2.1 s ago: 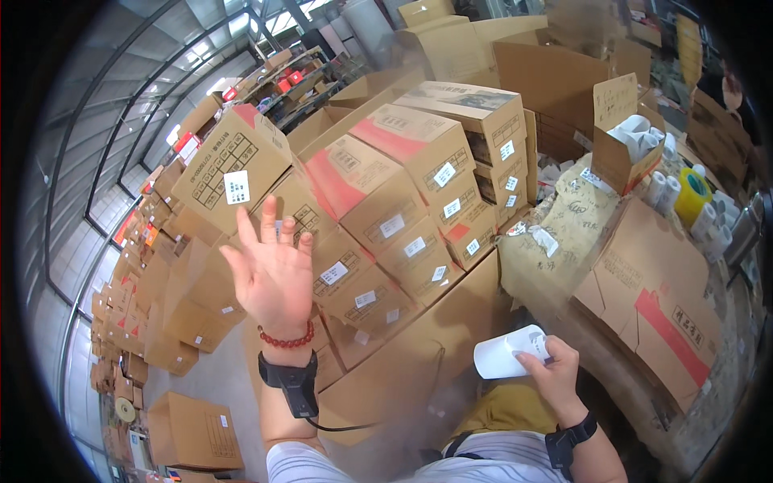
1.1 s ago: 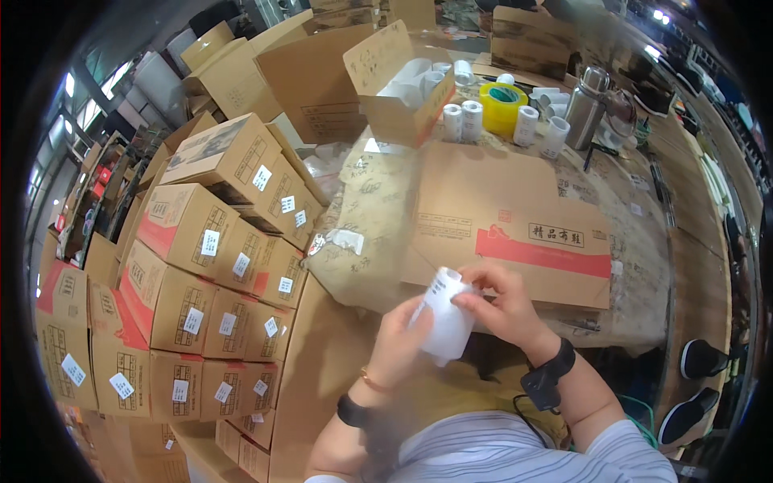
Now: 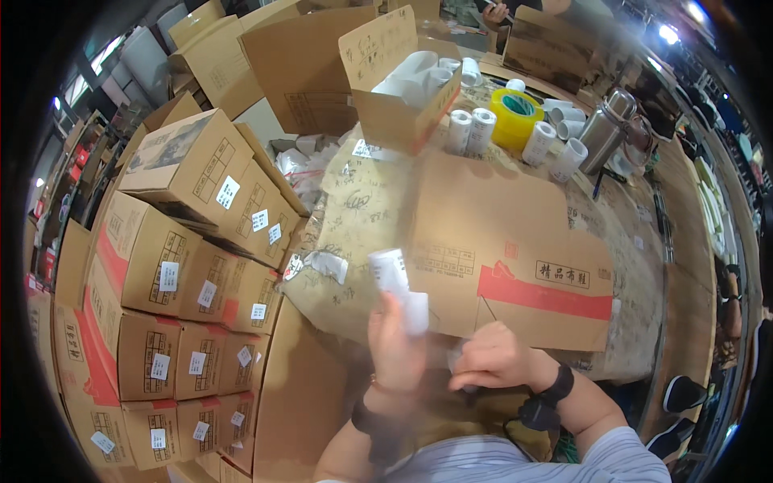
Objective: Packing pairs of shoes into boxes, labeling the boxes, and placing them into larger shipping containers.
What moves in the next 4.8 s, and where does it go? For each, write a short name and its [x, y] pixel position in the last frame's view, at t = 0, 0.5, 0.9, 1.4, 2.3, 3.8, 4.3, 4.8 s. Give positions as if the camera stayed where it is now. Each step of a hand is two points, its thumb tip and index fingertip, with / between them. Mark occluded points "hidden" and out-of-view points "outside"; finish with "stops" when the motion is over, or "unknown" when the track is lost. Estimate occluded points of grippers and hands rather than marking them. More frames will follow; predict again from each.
white label roll: [389, 275] [501, 178] [514, 132] [501, 132] [483, 153] [500, 131] stops
white label roll: [539, 142] [539, 142] [539, 142] [539, 142] [539, 142] [537, 149] [439, 319] [391, 401]
strip of white backing paper: [457, 357] [510, 247] [509, 188] [506, 186] [333, 142] hidden hidden hidden
left hand: [389, 294]/[408, 284] [438, 280]/[431, 256] [438, 258]/[431, 227] [468, 263]/[465, 226] [336, 149]/[344, 148] [397, 210]/[387, 191] [432, 345]/[414, 301] [370, 412]/[352, 379]
right hand: [458, 361]/[464, 348] [516, 189]/[517, 194] [509, 135]/[517, 128] [498, 136]/[507, 135] [489, 152]/[495, 136] [543, 155]/[544, 149] [482, 332]/[464, 323] [412, 407]/[398, 400]

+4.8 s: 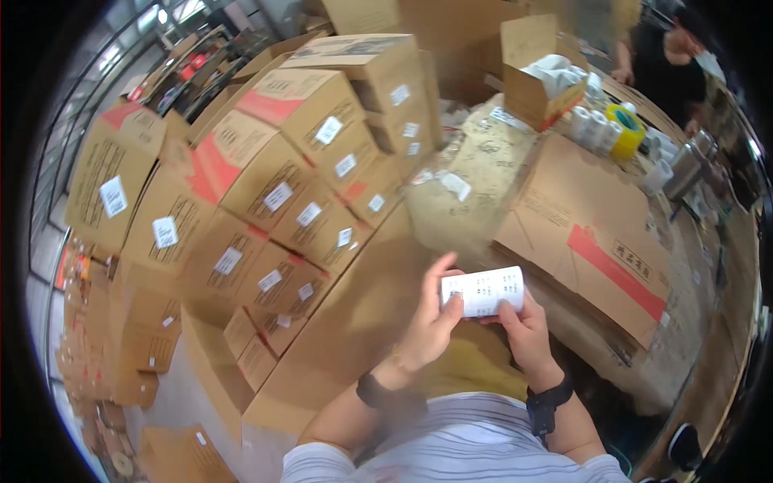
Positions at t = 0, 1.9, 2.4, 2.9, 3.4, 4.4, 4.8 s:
white label roll: [482, 292] [412, 320] [414, 324] [413, 322] [420, 321] [641, 169] [638, 157]
small white size label: hidden [311, 334] [260, 358] stops
left hand: [463, 293]/[459, 261] [300, 336]/[267, 333] [244, 342]/[221, 345] [241, 342]/[242, 344] [264, 347]/[241, 342] [513, 247]/[507, 208] [508, 250]/[505, 214]
right hand: [496, 305]/[485, 298] [431, 317]/[428, 316] [433, 318]/[431, 319] [431, 318]/[429, 318] [435, 323]/[433, 323] [648, 177]/[651, 173] [625, 180]/[632, 169]

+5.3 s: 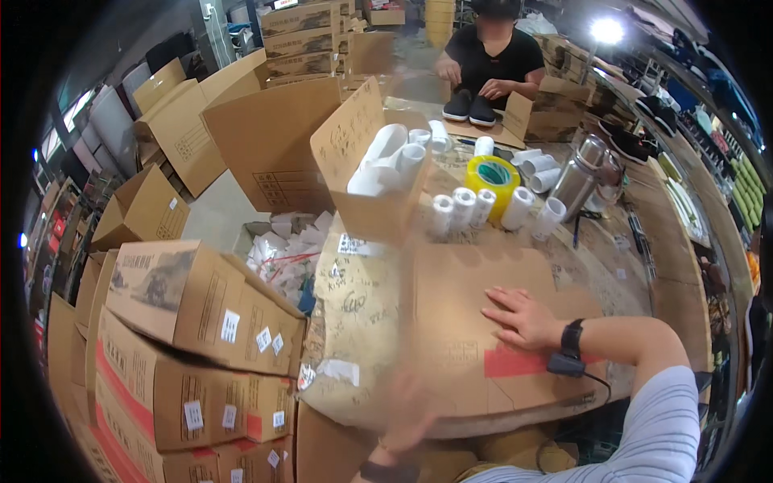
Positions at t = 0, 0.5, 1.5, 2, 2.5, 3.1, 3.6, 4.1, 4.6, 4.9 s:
right hand: [501, 335]/[488, 311] [502, 341]/[487, 326] [296, 474]/[300, 476] [319, 471]/[310, 477] [304, 458]/[299, 465] outside unknown

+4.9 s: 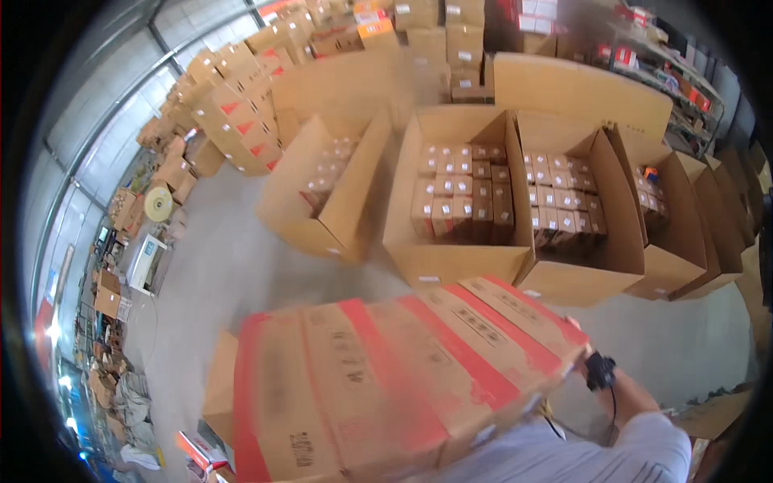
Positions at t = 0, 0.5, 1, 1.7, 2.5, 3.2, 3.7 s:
stack of five red-striped shoe boxes: [405, 374] [309, 258] [265, 203] [297, 192] [295, 159] hidden hidden
right hand: [559, 318]/[538, 330] [418, 218]/[411, 237] [360, 177]/[353, 192] [360, 178]/[355, 186] [300, 249]/[304, 255] [307, 333]/[310, 335] [377, 387]/[379, 388]

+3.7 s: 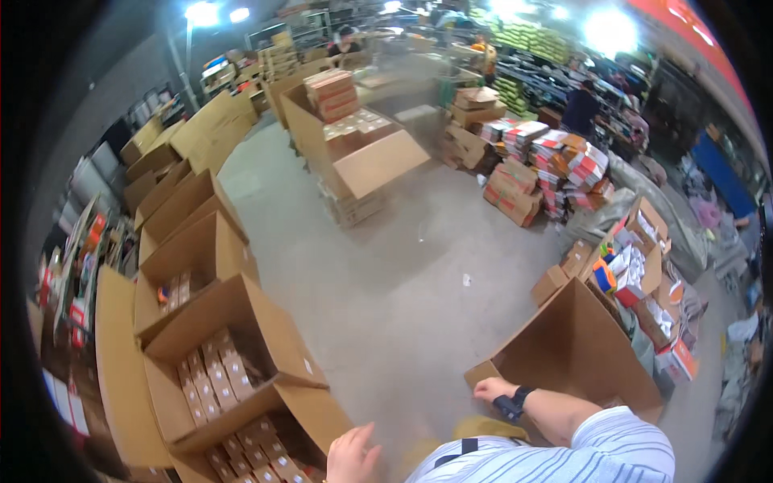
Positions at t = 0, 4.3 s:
left hand: [379, 448]/[373, 429] [379, 37]/[375, 34]
right hand: [476, 394]/[476, 393] [406, 93]/[406, 96]

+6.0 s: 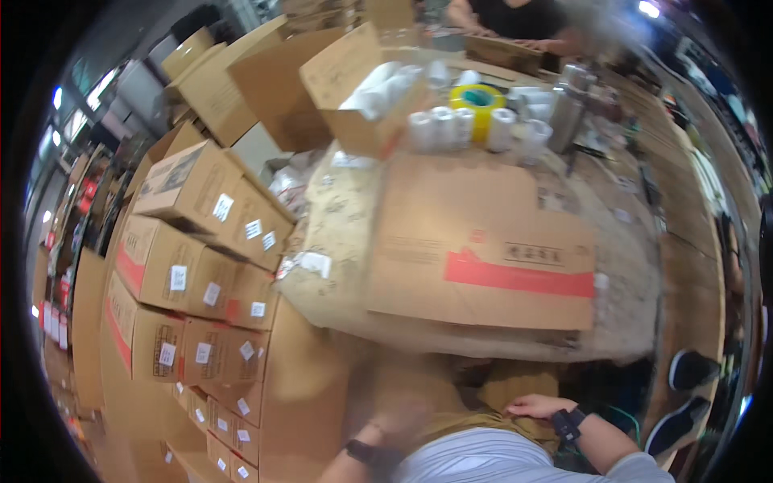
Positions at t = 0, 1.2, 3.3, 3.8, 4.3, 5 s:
foldable red-striped cardboard shoe box: [481, 248] [481, 248] [471, 226] [467, 215] [481, 229] [496, 222]
left hand: [427, 410]/[426, 405] [417, 383]/[414, 379] [359, 236]/[328, 183] [380, 209]/[368, 152] [405, 204]/[397, 164] [453, 231]/[459, 195]
right hand: [508, 411]/[505, 416] [589, 312]/[586, 314] [558, 281]/[577, 227] [504, 228]/[504, 233] [552, 224]/[569, 173] [670, 292]/[670, 282]

